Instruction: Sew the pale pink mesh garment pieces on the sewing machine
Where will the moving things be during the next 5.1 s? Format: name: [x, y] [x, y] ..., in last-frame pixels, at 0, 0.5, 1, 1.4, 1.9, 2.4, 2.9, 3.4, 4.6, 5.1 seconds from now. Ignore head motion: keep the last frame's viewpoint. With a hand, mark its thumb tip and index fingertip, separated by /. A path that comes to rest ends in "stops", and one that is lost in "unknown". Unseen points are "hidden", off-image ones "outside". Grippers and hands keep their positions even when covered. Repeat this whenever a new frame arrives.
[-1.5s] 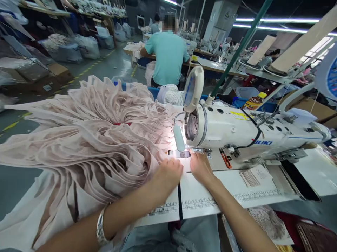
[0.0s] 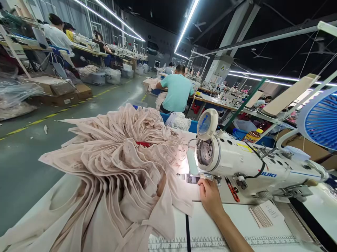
metal bobbin case: hidden hidden hidden hidden [206, 214] [220, 237] [218, 245] [216, 240] hidden hidden
empty metal bobbin: hidden hidden hidden hidden [208, 214] [273, 152] [273, 145] [272, 139] hidden [275, 147]
bobbin wound with pale thread: hidden hidden hidden hidden hidden [276, 151] [254, 181] [219, 233] hidden [239, 249]
right hand: [204, 183]/[199, 185] [204, 184]/[199, 186] [200, 195]/[195, 199] [197, 230]/[188, 225] [214, 214]/[213, 208] [276, 150]/[274, 150] [251, 180]/[246, 174] [284, 153]/[268, 138] [303, 198]/[289, 192] [281, 153]/[275, 153]

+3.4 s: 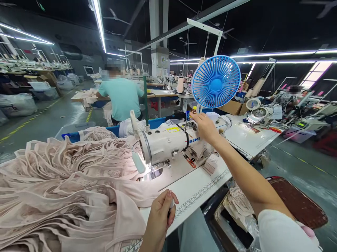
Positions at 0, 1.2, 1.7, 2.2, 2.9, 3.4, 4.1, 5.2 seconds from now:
empty metal bobbin: [190, 114] hidden [194, 119] hidden hidden hidden [191, 124] [197, 125]
bobbin wound with pale thread: [172, 204] hidden [185, 204] [185, 204] [185, 199] [184, 206] [184, 216] [181, 219]
left hand: [171, 190]/[175, 204] [179, 197]/[185, 206] [189, 197]/[192, 208] [192, 196]/[194, 209] [191, 192]/[193, 205] [195, 186]/[197, 198] [192, 209]/[195, 222] [190, 207]/[192, 227]
right hand: [199, 121]/[188, 114] [210, 145]/[209, 144] [198, 121]/[196, 123] unknown

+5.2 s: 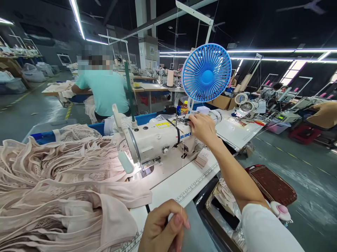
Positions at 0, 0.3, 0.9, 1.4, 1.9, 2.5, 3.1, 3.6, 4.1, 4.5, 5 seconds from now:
orange thread snips: [185, 148] [186, 151] [185, 161] stops
metal bobbin case: hidden hidden hidden hidden hidden [158, 224] [159, 211] [156, 208] [158, 208] [157, 207] [154, 204]
bobbin wound with pale thread: [173, 218] [158, 208] [153, 209] [163, 214] [169, 219] [161, 208] [159, 210] [156, 208] [158, 208] [157, 207] [154, 204]
left hand: [181, 206]/[184, 224] [165, 197]/[169, 214] [162, 198]/[162, 207] [171, 205]/[172, 215] [178, 210]/[179, 223] [165, 200]/[170, 205] [163, 204]/[167, 195] [159, 200]/[159, 202] [160, 200]/[163, 197] [160, 201]/[160, 200] [155, 201]/[153, 199]
right hand: [190, 119]/[190, 120] [183, 150]/[183, 146] [158, 201]/[153, 199] [160, 183]/[162, 188] [154, 194]/[158, 198] [160, 221]/[157, 210] [160, 219]/[156, 203] [161, 198]/[166, 201] [169, 175]/[172, 179] [168, 187]/[168, 190] [169, 201]/[158, 197]

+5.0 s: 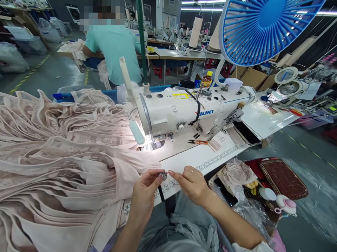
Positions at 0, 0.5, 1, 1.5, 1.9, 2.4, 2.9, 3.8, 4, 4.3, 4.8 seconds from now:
orange thread snips: [199, 142] [199, 142] [199, 142] [199, 142] [199, 142] [179, 158] [180, 154] [170, 177] [172, 175] [174, 176] [171, 178]
metal bobbin case: [163, 176] [159, 176] [168, 193] [151, 174] [133, 166] [150, 168] [170, 186] [154, 170] stops
bobbin wound with pale thread: [163, 176] [159, 176] [168, 193] hidden hidden hidden hidden hidden hidden hidden hidden
left hand: [164, 175]/[162, 172] [161, 173]/[157, 170] [170, 190]/[176, 185] [149, 173]/[154, 173] [138, 167]/[137, 164] [151, 165]/[154, 165] [169, 187]/[173, 188] [156, 168]/[157, 168] stops
right hand: [179, 177]/[168, 172] [181, 180]/[168, 174] [177, 162]/[175, 166] [182, 160]/[182, 163] [190, 156]/[191, 160] [181, 156]/[176, 155] [177, 155]/[180, 155] [164, 180]/[167, 177] [167, 178]/[168, 177] [170, 174]/[171, 179] [165, 178]/[166, 179]

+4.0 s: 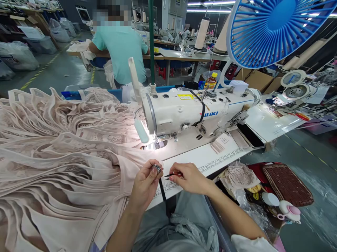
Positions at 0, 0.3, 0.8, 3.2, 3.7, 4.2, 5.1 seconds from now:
orange thread snips: [174, 175] [177, 176] [174, 178] [198, 143] stops
right hand: [169, 178]/[170, 176] [172, 174]/[173, 178] [168, 178]/[169, 178] [189, 165]/[184, 162] [187, 165]/[184, 166] [173, 155]/[169, 151] [165, 155]/[164, 155]

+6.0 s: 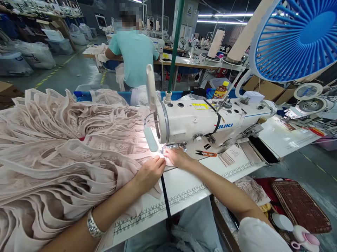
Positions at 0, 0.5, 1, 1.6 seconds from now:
pale pink mesh garment piece: [140, 153] [140, 149] [139, 148] [137, 143]
pale pink mesh garment piece: [129, 170] [134, 164] [135, 165] [134, 159]
left hand: [163, 164]/[164, 164] [162, 167]/[166, 168] [165, 165]/[167, 166] [161, 159]/[161, 156]

